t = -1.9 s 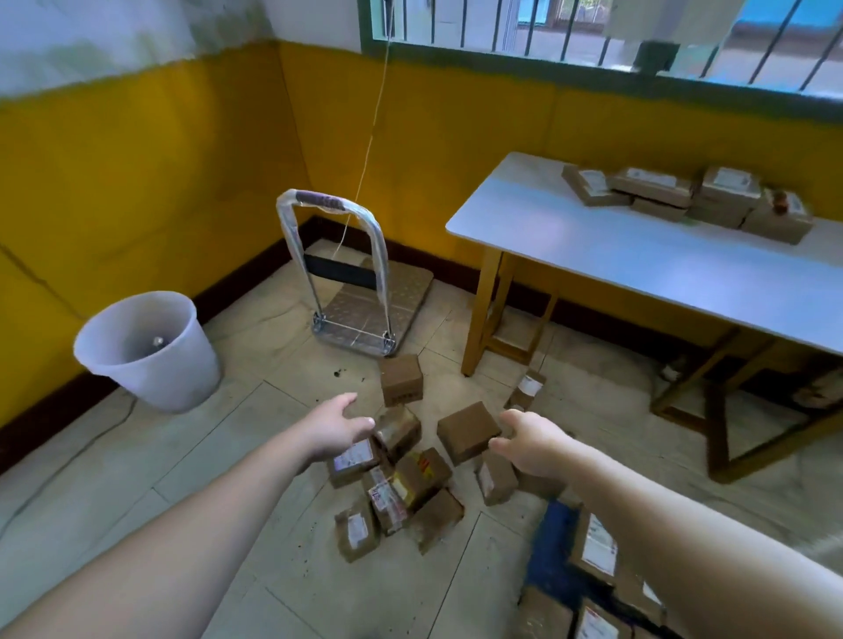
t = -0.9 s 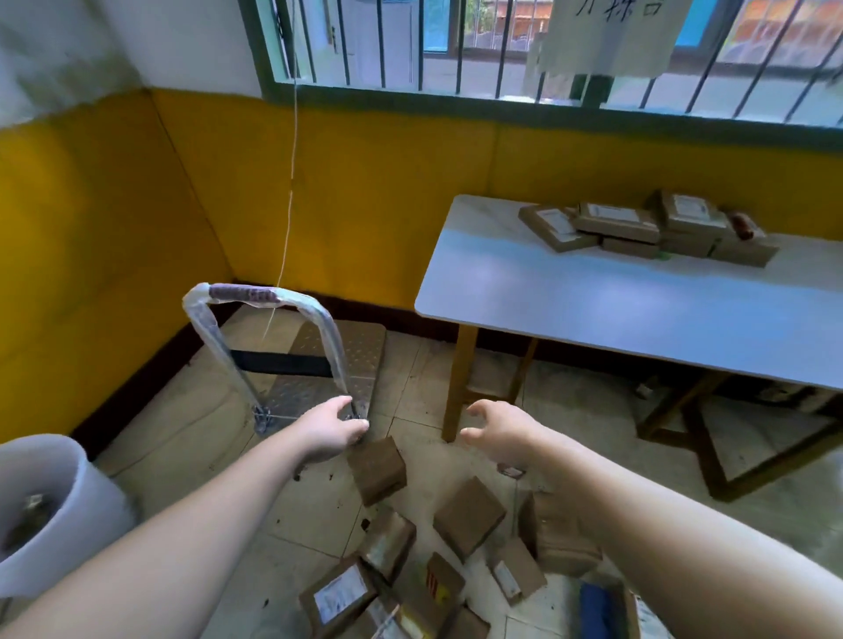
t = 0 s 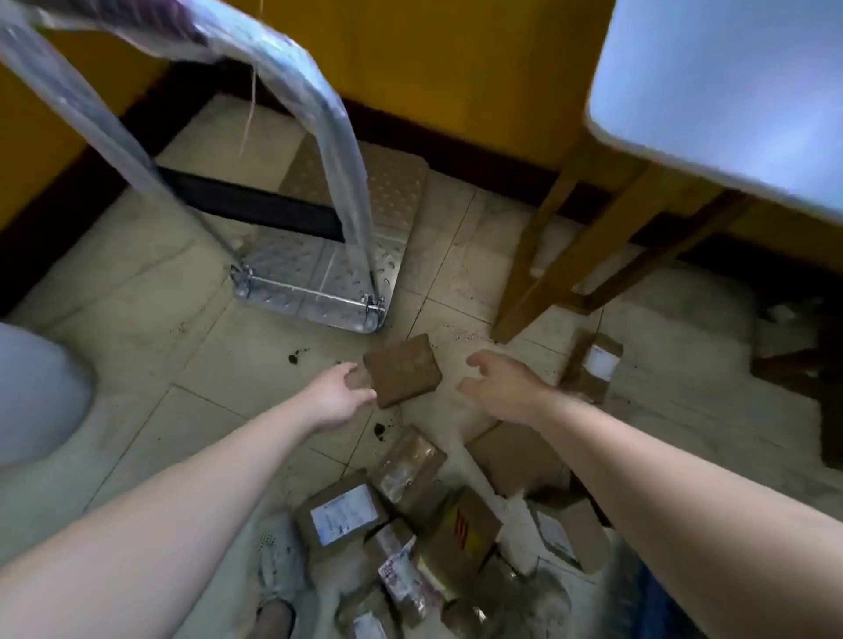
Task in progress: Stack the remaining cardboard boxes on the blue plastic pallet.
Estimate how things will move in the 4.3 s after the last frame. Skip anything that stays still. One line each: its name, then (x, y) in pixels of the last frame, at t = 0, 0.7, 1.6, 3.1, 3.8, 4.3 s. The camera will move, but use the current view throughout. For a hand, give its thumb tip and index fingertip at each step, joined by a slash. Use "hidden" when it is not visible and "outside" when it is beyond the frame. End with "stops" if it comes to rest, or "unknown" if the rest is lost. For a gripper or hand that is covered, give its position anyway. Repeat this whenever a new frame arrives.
right hand: (459, 376)/(467, 355) (421, 387)/(434, 378) unknown

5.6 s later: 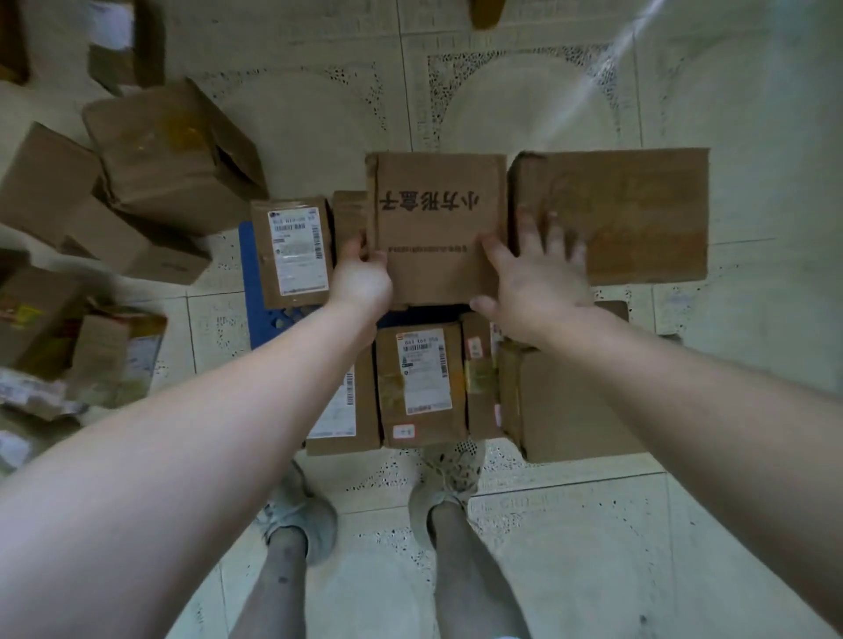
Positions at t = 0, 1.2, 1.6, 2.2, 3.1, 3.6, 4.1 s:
left hand: (373, 250)/(359, 229) (73, 324)/(47, 279) outside outside outside outside outside
right hand: (471, 292)/(483, 225) (253, 336)/(272, 262) outside outside outside outside outside

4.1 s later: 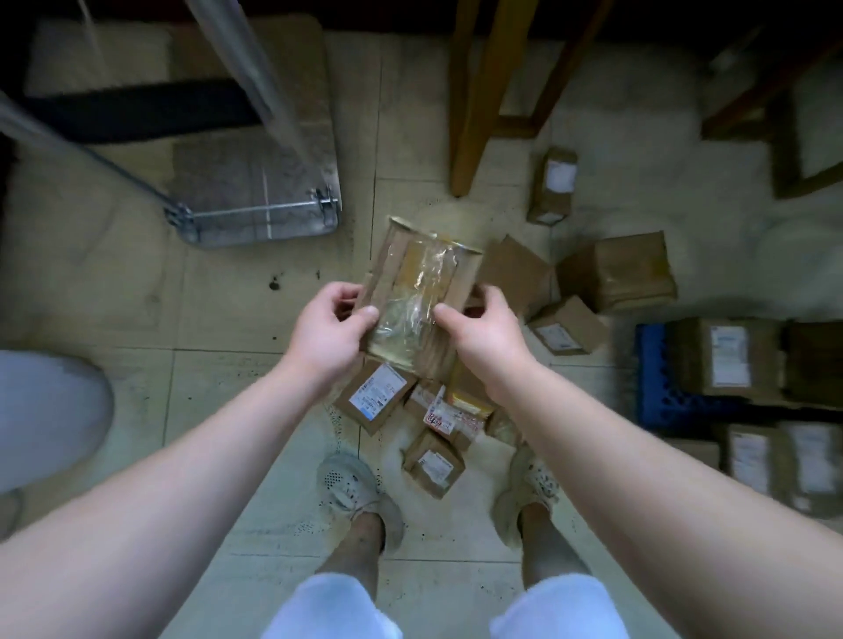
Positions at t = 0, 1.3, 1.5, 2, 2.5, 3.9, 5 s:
USB fan cardboard box: (418, 296) hidden hidden hidden hidden (817, 360) (792, 363)

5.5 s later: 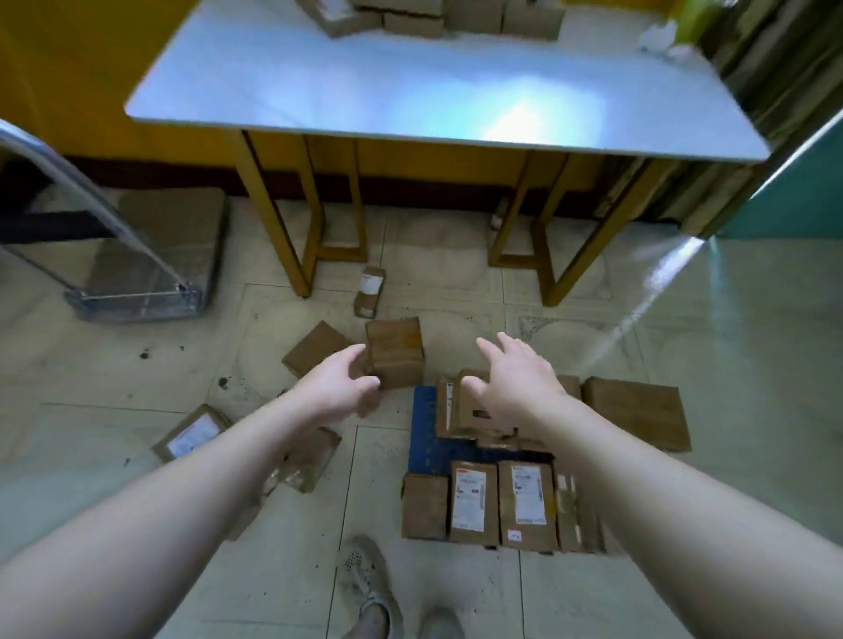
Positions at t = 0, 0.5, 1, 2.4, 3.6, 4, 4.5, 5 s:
cardboard box with white and blue label: (192, 436) (192, 436) (192, 436) (192, 436) (159, 429) (25, 381) outside (298, 459)
left hand: (381, 374)/(364, 337) (179, 377)/(147, 301) outside outside (142, 444)/(125, 445) outside outside (108, 405)/(153, 264)
right hand: (464, 371)/(480, 330) (437, 344)/(454, 263) outside/(1, 298) (66, 359)/(104, 335) (177, 420)/(186, 407) (41, 383)/(88, 350) outside/(56, 316) (374, 569)/(504, 482)

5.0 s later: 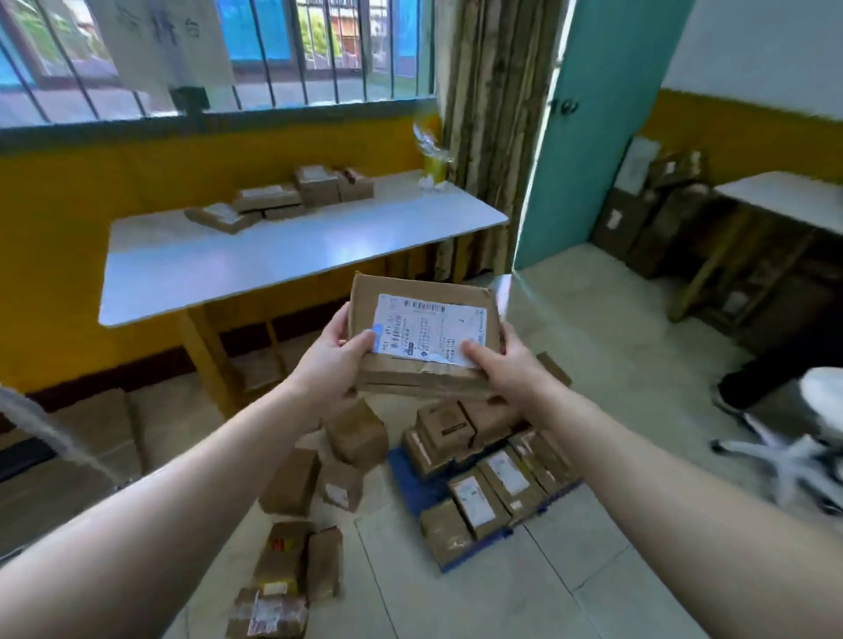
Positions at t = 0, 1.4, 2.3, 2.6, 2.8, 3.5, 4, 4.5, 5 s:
cardboard box with white and blue label: (424, 335) (581, 312) (528, 452) (521, 460) (522, 460) (526, 455) (515, 449) stops
left hand: (374, 329)/(358, 295) (579, 316)/(551, 292) (529, 461)/(501, 451) (523, 471)/(502, 465) (522, 471)/(505, 464) (513, 465)/(488, 460) (411, 510)/(382, 505) (322, 564)/(291, 563) (278, 546)/(253, 559)
right hand: (463, 342)/(480, 321) (617, 318)/(624, 289) (554, 471)/(540, 440) (546, 479)/(533, 449) (544, 480)/(533, 450) (535, 470)/(525, 446) (457, 488)/(451, 463) (370, 522)/(366, 496) (321, 508)/(325, 491)

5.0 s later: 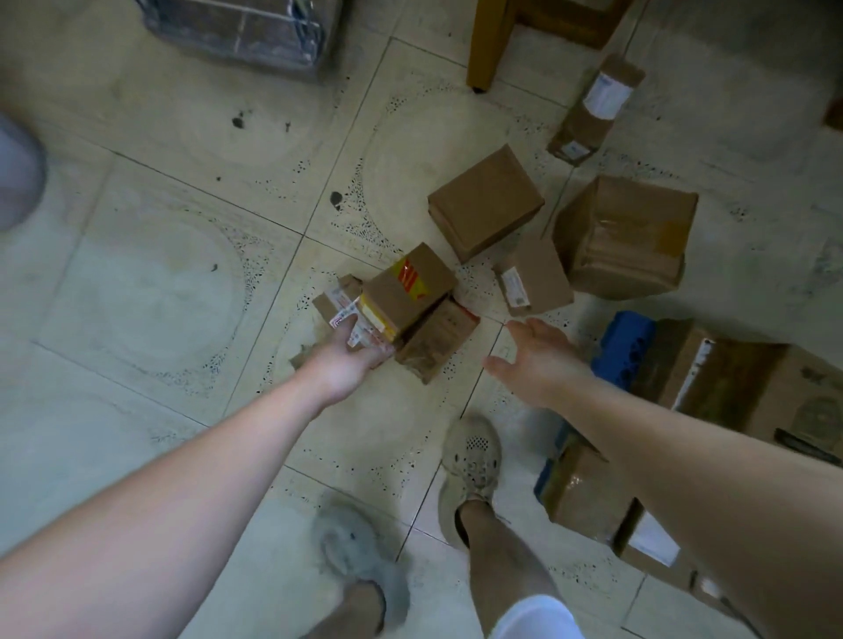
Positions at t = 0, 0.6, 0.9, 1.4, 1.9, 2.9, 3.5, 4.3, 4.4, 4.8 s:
cardboard box with yellow and red tape: (406, 290) (406, 290) (410, 289) (387, 263) hidden hidden hidden hidden hidden hidden
left hand: (386, 342)/(353, 309) (334, 277)/(327, 258) (378, 278)/(368, 263) (351, 251)/(351, 246) unknown
right hand: (483, 354)/(509, 317) (407, 302)/(428, 304) (399, 296)/(402, 302) (366, 287)/(396, 279) unknown

